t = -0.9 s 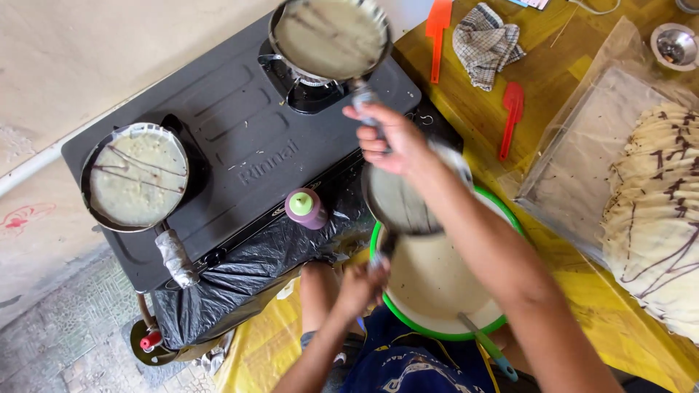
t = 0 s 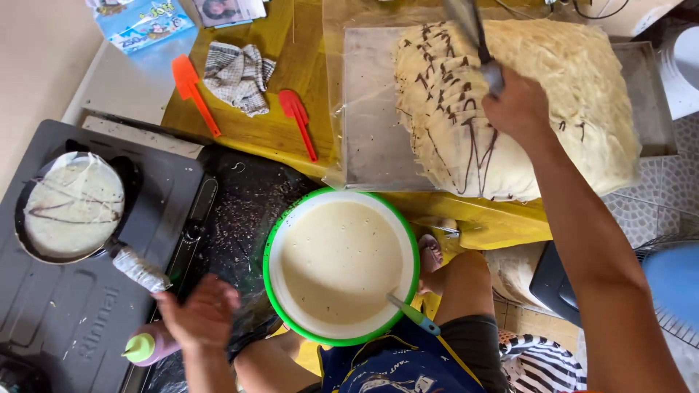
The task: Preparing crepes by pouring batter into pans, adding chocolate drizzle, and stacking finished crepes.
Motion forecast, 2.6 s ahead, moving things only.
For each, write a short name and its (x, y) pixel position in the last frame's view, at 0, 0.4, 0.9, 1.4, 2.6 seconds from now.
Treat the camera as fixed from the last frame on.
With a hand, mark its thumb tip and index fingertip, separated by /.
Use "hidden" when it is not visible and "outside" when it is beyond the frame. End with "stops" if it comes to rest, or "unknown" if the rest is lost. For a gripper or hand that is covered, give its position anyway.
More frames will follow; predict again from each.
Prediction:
black frying pan with wrapped handle: (467, 26) (429, 34) (325, 84) (337, 9) outside
cooked crepe with chocolate drizzle: (313, 103) (418, 67) (418, 67) (417, 47) (422, 42)
left hand: (159, 295)/(216, 280) (275, 329)/(309, 329) (370, 240)/(345, 212) (395, 82)/(377, 90) (431, 60)/(420, 52)
right hand: (484, 104)/(490, 78) (486, 88)/(483, 42) (401, 139)/(384, 166) (437, 28)/(430, 29) (437, 39)/(426, 41)

